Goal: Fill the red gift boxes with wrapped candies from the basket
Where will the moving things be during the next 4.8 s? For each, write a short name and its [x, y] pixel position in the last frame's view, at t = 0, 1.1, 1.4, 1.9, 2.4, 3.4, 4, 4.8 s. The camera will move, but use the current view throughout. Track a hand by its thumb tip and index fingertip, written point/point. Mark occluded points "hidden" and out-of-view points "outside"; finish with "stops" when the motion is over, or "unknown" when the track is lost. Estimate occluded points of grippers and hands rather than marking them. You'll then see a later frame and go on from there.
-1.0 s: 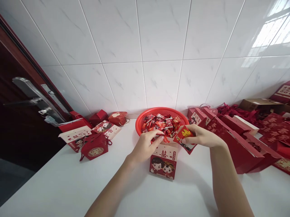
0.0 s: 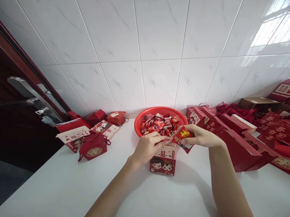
red and cream gift box with cartoon couple: [164, 160] [167, 163] [167, 165] [165, 165] [167, 162] [166, 161] [163, 154] [172, 151]
red snack packet with gold lettering: [183, 139] [170, 138] [169, 146] [163, 147] [166, 146] hidden hidden hidden
left hand: [168, 140]/[169, 139] [169, 154]/[167, 144] [169, 160]/[166, 144] [169, 167]/[168, 141] [165, 162]/[165, 135] [160, 153]/[163, 133] [154, 134]/[154, 134] [159, 137]/[159, 129]
right hand: [179, 143]/[179, 141] [165, 143]/[163, 139] [167, 153]/[165, 147] [164, 151]/[162, 150] [169, 144]/[164, 146] [175, 138]/[171, 134] [170, 138]/[170, 137] [176, 133]/[181, 138]

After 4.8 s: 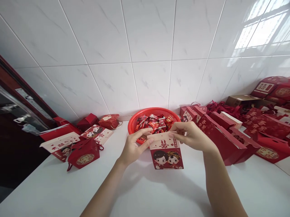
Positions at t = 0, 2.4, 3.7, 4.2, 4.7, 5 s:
red and cream gift box with cartoon couple: [166, 152] [194, 132] stops
red gift box with cord handles and gold emblem: [84, 154] [96, 155] [151, 177] [153, 179] [154, 172] [152, 172]
left hand: [153, 138]/[153, 130] [85, 143]/[86, 141] [151, 151]/[156, 156] [150, 167]/[162, 152] [142, 172]/[150, 167] [141, 177]/[151, 155]
right hand: [168, 133]/[174, 138] [188, 120]/[190, 124] [165, 161]/[158, 160] [170, 156]/[163, 159] [171, 156]/[166, 156] [164, 159]/[160, 163]

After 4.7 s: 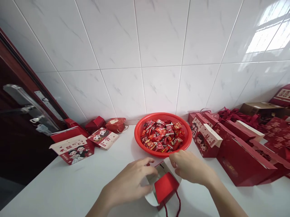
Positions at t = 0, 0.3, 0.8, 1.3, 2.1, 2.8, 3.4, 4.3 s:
red gift box with cord handles and gold emblem: [164, 187] [161, 186] [162, 188] [163, 193] [165, 194] [167, 184] stops
left hand: [150, 185]/[158, 180] [148, 191]/[159, 165] [149, 193]/[156, 162] unknown
right hand: [182, 168]/[176, 168] [173, 171]/[169, 175] [166, 182]/[171, 184] [160, 180]/[165, 174] outside/[168, 169] [186, 174]/[178, 154] [167, 128]/[168, 130] [175, 122]/[179, 125]

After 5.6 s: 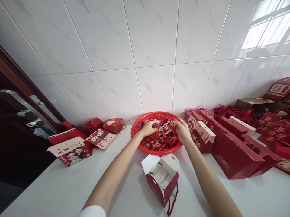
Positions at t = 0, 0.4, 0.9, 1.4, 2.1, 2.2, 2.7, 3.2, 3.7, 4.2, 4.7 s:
left hand: [157, 130]/[160, 127] [161, 126]/[164, 121] [156, 124]/[159, 120] [153, 125]/[161, 126] [160, 150]/[160, 148] [158, 148]/[158, 147] [158, 126]/[158, 124] [160, 140]/[160, 137] [162, 150]/[162, 149] [160, 139]/[166, 131] [162, 127]/[161, 123]
right hand: [173, 121]/[174, 121] [166, 125]/[166, 124] [169, 122]/[170, 121] [169, 121]/[170, 121] [169, 122]/[172, 123] [169, 122]/[172, 124] [169, 122]/[171, 123] [169, 122]/[171, 123] [169, 123]/[171, 124] [169, 122]/[172, 124] [168, 123]/[168, 121]

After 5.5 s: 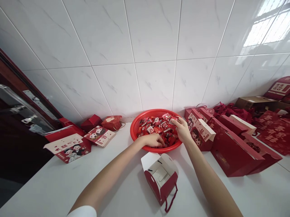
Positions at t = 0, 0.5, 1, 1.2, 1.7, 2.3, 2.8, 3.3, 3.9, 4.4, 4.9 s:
red gift box with cord handles and gold emblem: [161, 178] [161, 178] [161, 178] [161, 178] [161, 178] [165, 185] [162, 179] [162, 177] stops
bunch of red and white wrapped candies: [169, 119] [170, 119] [173, 120] [170, 121] [172, 133] [162, 159] [164, 171] [162, 171] [160, 176] [159, 179] [159, 181]
small orange-red wrapped candy: hidden hidden [165, 127] [158, 127] [162, 146] [169, 181] hidden hidden hidden hidden hidden
left hand: [160, 146]/[165, 149] [170, 141]/[172, 140] [166, 128]/[167, 124] [162, 128]/[160, 124] [154, 153]/[152, 151] [153, 197]/[162, 172] [149, 187]/[157, 160] [151, 187]/[156, 161] [149, 187]/[157, 164] [149, 188]/[156, 167] [148, 187]/[157, 162]
right hand: [171, 119]/[171, 118] [171, 118]/[172, 119] [175, 117]/[176, 118] [173, 119]/[171, 118] [168, 138]/[164, 129] [162, 164]/[157, 158] [162, 165]/[161, 166] [151, 170]/[161, 162] [163, 167]/[153, 171] [164, 178]/[164, 186] [172, 175]/[177, 175]

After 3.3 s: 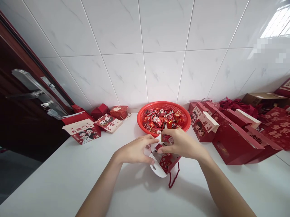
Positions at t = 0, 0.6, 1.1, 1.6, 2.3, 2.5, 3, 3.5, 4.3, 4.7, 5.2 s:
red gift box with cord handles and gold emblem: [165, 160] [164, 160] [164, 161] [164, 159] [165, 161] [164, 162] [165, 162] [156, 159] stops
bunch of red and white wrapped candies: [166, 153] [164, 157] [163, 159] [163, 161] hidden hidden hidden hidden hidden hidden hidden
left hand: [156, 164]/[160, 145] [155, 164]/[161, 147] [155, 165]/[161, 150] [154, 164]/[161, 146] [157, 161]/[162, 162] [158, 160]/[160, 155] [161, 163]/[167, 156] [155, 162]/[152, 151] [151, 156]/[152, 146] [144, 149]/[151, 139] [137, 151]/[145, 141]
right hand: [157, 150]/[166, 144] [167, 150]/[158, 152] [168, 159]/[167, 164] [175, 156]/[180, 156] [173, 153]/[174, 152] [172, 159]/[173, 154] [173, 159]/[174, 155] unknown

